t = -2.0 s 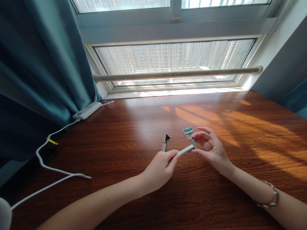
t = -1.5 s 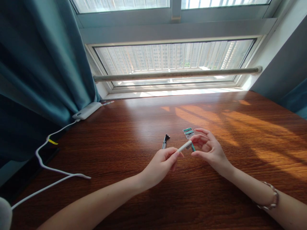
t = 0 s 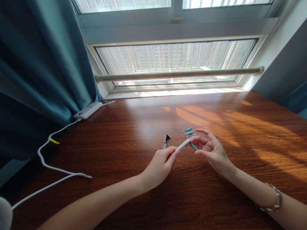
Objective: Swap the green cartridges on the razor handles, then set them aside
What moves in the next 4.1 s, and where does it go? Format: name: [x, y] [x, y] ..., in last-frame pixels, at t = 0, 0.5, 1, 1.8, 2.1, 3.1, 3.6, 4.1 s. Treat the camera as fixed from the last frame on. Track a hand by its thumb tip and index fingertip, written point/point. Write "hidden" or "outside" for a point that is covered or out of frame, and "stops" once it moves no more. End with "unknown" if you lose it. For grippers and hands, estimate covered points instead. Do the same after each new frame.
white toothbrush: [179, 148] [182, 150] [181, 149] [170, 185] [169, 179] [174, 172] [182, 161] [208, 133]
green razor cartridge: [194, 146] [195, 146] [196, 144] [187, 160] [187, 161] [179, 151] [182, 153] [176, 142]
left hand: [179, 152]/[183, 157] [182, 155]/[185, 159] [181, 154]/[184, 159] [190, 168]/[194, 159] [191, 170]/[192, 152] [177, 149]/[185, 151] [181, 157]/[186, 148] [174, 146]/[180, 136]
right hand: [196, 151]/[199, 131] [195, 151]/[198, 131] [196, 150]/[200, 130] [188, 168]/[192, 142] [188, 171]/[193, 144] [187, 186]/[180, 170] [182, 179]/[184, 181] [212, 145]/[210, 148]

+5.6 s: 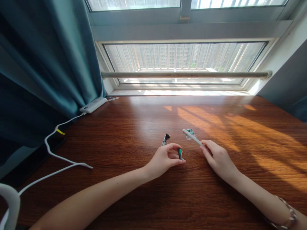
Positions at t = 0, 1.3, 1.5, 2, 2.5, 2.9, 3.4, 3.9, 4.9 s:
white toothbrush: [199, 142] [209, 160] [209, 160] [209, 156] stops
green razor cartridge: [180, 154] [198, 153] [197, 152] [199, 141] [200, 134] [204, 142] [204, 149] [203, 150] [205, 143]
clear plastic cartridge case: [190, 134] [190, 134] [190, 134] [190, 134] [190, 134] [200, 143] [204, 148] [204, 149] [203, 139]
green razor cartridge: [189, 134] [189, 134] [189, 134] [189, 134] [190, 133] [195, 138] [204, 147] [205, 147] [204, 138]
left hand: [186, 163]/[183, 150] [204, 160]/[203, 155] [203, 159]/[202, 153] [195, 143]/[196, 143] [191, 141]/[187, 133] [197, 148]/[201, 136] [198, 152]/[205, 138] [199, 153]/[205, 136] [201, 150]/[200, 131]
right hand: [202, 147]/[198, 146] [199, 158]/[194, 148] [200, 158]/[194, 147] [197, 146]/[195, 135] [202, 140]/[195, 131] [209, 152]/[197, 140] [208, 158]/[195, 146] [208, 157]/[195, 148] [208, 132]/[204, 133]

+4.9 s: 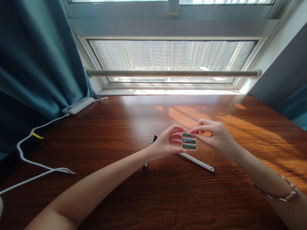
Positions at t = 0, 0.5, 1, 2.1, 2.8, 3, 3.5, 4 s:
green razor cartridge: [189, 147] [187, 146] [186, 143] [187, 146] [189, 139] [194, 134] stops
clear plastic cartridge case: [189, 142] [188, 141] [186, 139] [188, 144] [188, 137] [194, 132] stops
left hand: [186, 154]/[186, 134] [188, 154]/[187, 134] [186, 149]/[183, 133] [187, 153]/[187, 135] [186, 148]/[183, 129] [182, 142]/[184, 134] [187, 145]/[190, 145] [194, 143]/[191, 141]
right hand: [194, 134]/[190, 135] [189, 144]/[187, 143] [196, 137]/[196, 139] [189, 139]/[188, 142] [190, 130]/[188, 130] [196, 125]/[195, 125] [199, 125]/[198, 123] [197, 168]/[196, 166]

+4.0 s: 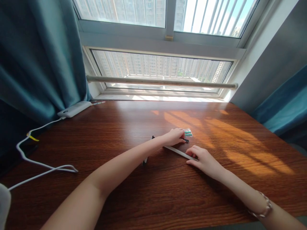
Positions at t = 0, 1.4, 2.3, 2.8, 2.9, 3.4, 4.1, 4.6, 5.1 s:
white toothbrush: [182, 154] [182, 144] [187, 143] [180, 147] [180, 147] [180, 148] [181, 148] [185, 141] [185, 142]
green razor cartridge: [186, 141] [169, 159] [173, 152] [172, 156] [173, 156] [171, 154] [172, 153] [169, 145] [164, 138]
left hand: [186, 142]/[184, 140] [171, 163]/[171, 159] [175, 162]/[174, 155] [176, 176]/[180, 153] [175, 175]/[180, 153] [176, 171]/[177, 153] [177, 167]/[177, 150] [174, 156]/[174, 143] [170, 149]/[168, 138]
right hand: [189, 162]/[188, 160] [175, 150]/[179, 155] [178, 151]/[176, 151] [177, 153]/[175, 157] [176, 153]/[175, 156] [175, 158]/[173, 160] [176, 155]/[178, 159] [187, 142]/[184, 144] [193, 145]/[186, 139]

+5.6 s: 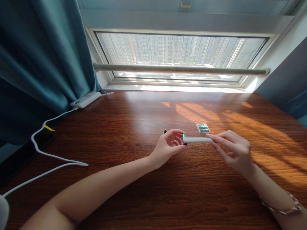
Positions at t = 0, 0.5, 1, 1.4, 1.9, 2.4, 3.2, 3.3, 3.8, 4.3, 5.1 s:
left hand: [189, 149]/[185, 136] [188, 148]/[185, 135] [187, 146]/[185, 133] [186, 143]/[185, 132] [184, 140]/[185, 130] [188, 146]/[184, 133] [188, 148]/[182, 138] [188, 149]/[182, 138] [189, 150]/[185, 139] [186, 143]/[184, 130] [187, 145]/[187, 133]
right hand: [213, 144]/[207, 136] [215, 143]/[209, 135] [213, 141]/[208, 134] [211, 142]/[205, 135] [207, 145]/[201, 139] [209, 146]/[203, 139] [210, 144]/[203, 136] [209, 146]/[202, 138] [210, 142]/[204, 134] [211, 142]/[205, 134] [209, 144]/[202, 139]

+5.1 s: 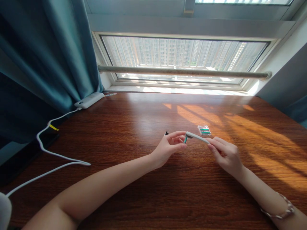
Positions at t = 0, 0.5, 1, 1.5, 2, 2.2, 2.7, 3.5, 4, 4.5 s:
white toothbrush: [206, 141] [205, 145] [205, 144] [206, 140] [203, 143] [204, 142] [205, 143] [205, 144] [208, 141] [200, 145]
green razor cartridge: [186, 139] [184, 139] [184, 136] [182, 135] [181, 135] [181, 135] [181, 133] [182, 134] [182, 133] [180, 134]
left hand: [188, 147]/[189, 135] [189, 149]/[187, 136] [187, 145]/[187, 136] [186, 142]/[186, 134] [184, 139]/[186, 136] [182, 137]/[185, 135] [178, 134]/[185, 136] [178, 133]/[188, 136] [177, 132]/[188, 137] [176, 131]/[187, 136]
right hand: [210, 146]/[203, 141] [209, 149]/[203, 141] [209, 148]/[203, 140] [209, 146]/[205, 139] [207, 148]/[202, 142] [208, 147]/[204, 141] [209, 148]/[205, 140] [209, 149]/[205, 141] [210, 147]/[206, 140] [205, 150]/[200, 142]

